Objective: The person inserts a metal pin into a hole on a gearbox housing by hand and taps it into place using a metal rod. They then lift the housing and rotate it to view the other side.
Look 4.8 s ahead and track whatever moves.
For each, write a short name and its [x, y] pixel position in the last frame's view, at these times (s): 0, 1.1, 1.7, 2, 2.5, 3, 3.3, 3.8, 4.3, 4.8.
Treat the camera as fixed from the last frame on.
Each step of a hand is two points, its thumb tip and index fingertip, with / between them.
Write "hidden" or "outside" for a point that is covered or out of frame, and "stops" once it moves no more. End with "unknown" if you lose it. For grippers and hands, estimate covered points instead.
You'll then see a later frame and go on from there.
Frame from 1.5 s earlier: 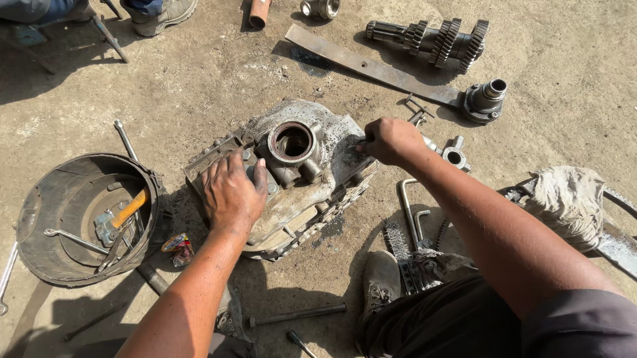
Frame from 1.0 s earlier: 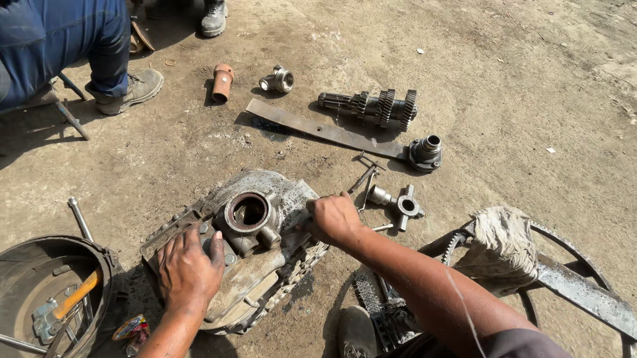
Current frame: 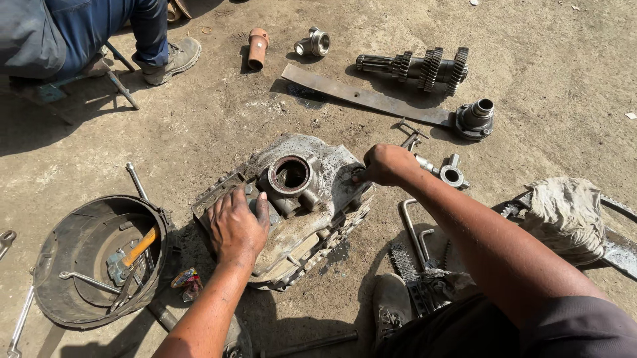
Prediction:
gearbox housing: [287, 209] [286, 203] stops
flat metal rod tool: [354, 180] [347, 181] [340, 184] [330, 188] [335, 185] [328, 180] [332, 179] [325, 187] [325, 182] [351, 151]
right hand: [353, 181]/[376, 177] [346, 183]/[364, 178] [341, 187]/[367, 182] [332, 191]/[364, 190] [336, 189]/[361, 181] [327, 182]/[354, 171] [333, 180]/[361, 174] [327, 187]/[355, 179] [329, 182]/[356, 174] [349, 146]/[372, 153]

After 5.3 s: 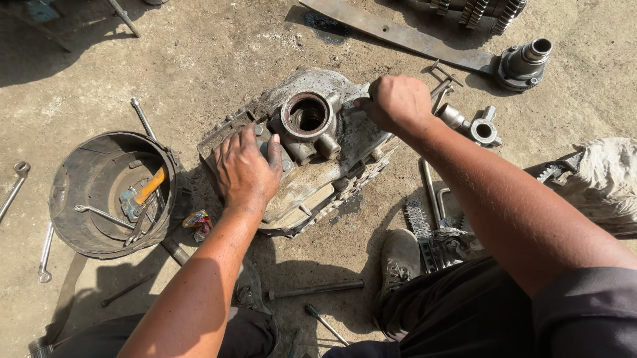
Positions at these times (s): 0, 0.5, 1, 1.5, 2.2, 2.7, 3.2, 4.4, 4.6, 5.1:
flat metal rod tool: [353, 106] [351, 109] [343, 105] [343, 112] [344, 116] [340, 128] [341, 134] [336, 134] [336, 131] [334, 137]
right hand: [361, 99]/[387, 109] [352, 105]/[380, 119] [358, 104]/[362, 106] [363, 114]/[357, 110] [357, 110]/[358, 117] [362, 125]/[369, 130] [364, 131]/[365, 134] [355, 131]/[357, 142] [351, 132]/[349, 135] [346, 140]/[347, 135]

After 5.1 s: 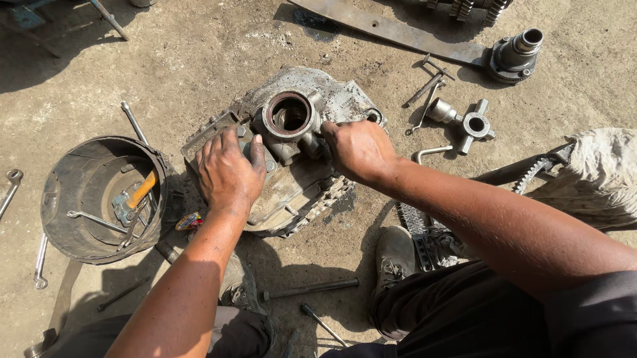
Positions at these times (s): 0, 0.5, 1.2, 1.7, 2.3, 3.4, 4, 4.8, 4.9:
flat metal rod tool: [320, 139] [327, 119] [323, 137] [325, 139] [339, 132] [336, 145] [333, 139] [334, 148] [343, 143]
right hand: [333, 142]/[333, 137] [335, 116]/[342, 124] [337, 139]/[334, 136] [328, 140]/[332, 142] [357, 124]/[353, 133] [340, 145]/[367, 133] [338, 138]/[365, 122] [339, 147]/[373, 140] [345, 146]/[381, 132]

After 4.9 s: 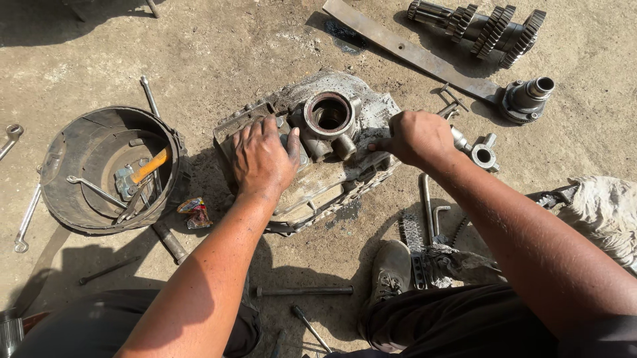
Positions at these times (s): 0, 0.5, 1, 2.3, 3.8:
flat metal rod tool: [368, 148] [377, 148] [372, 152] [372, 145] [383, 128]
right hand: [371, 152]/[406, 144] [377, 149]/[411, 144] [375, 155]/[413, 151] [372, 150]/[412, 147] [377, 128]/[412, 131]

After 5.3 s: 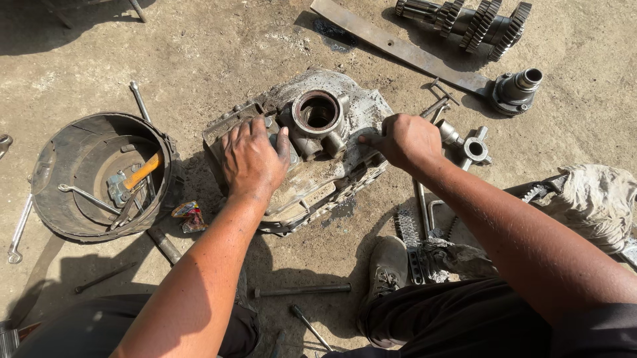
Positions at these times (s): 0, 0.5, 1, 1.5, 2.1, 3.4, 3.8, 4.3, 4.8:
flat metal rod tool: [359, 140] [354, 145] [344, 147] [362, 143] [366, 142] [361, 160] [347, 159] [345, 150] [343, 149]
left hand: [283, 130]/[259, 120] [283, 129]/[259, 118] [282, 128]/[259, 120] [284, 127]/[261, 121] [282, 128]/[257, 119] [294, 177]/[282, 139] [292, 177]/[278, 139] [291, 177]/[278, 130] [290, 177]/[278, 129]
right hand: [358, 140]/[390, 148] [353, 146]/[382, 150] [355, 146]/[379, 146] [361, 143]/[385, 142] [365, 144]/[389, 151] [372, 163]/[371, 166] [360, 171]/[363, 170] [368, 162]/[360, 152] [353, 160]/[350, 161]

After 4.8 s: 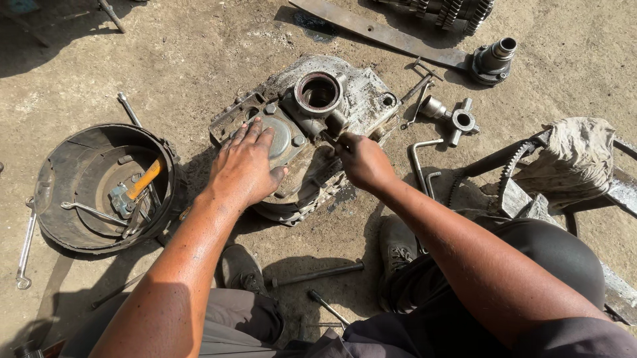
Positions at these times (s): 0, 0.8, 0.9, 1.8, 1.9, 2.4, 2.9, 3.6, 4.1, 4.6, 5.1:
right hand: [341, 149]/[337, 151] [353, 141]/[348, 135] [351, 146]/[345, 143] [348, 149]/[344, 146] [332, 145]/[333, 147] [331, 145]/[329, 153] [338, 147]/[337, 140] [338, 146]/[334, 144] [327, 145]/[326, 150] [335, 144]/[331, 144] [349, 140]/[354, 139]

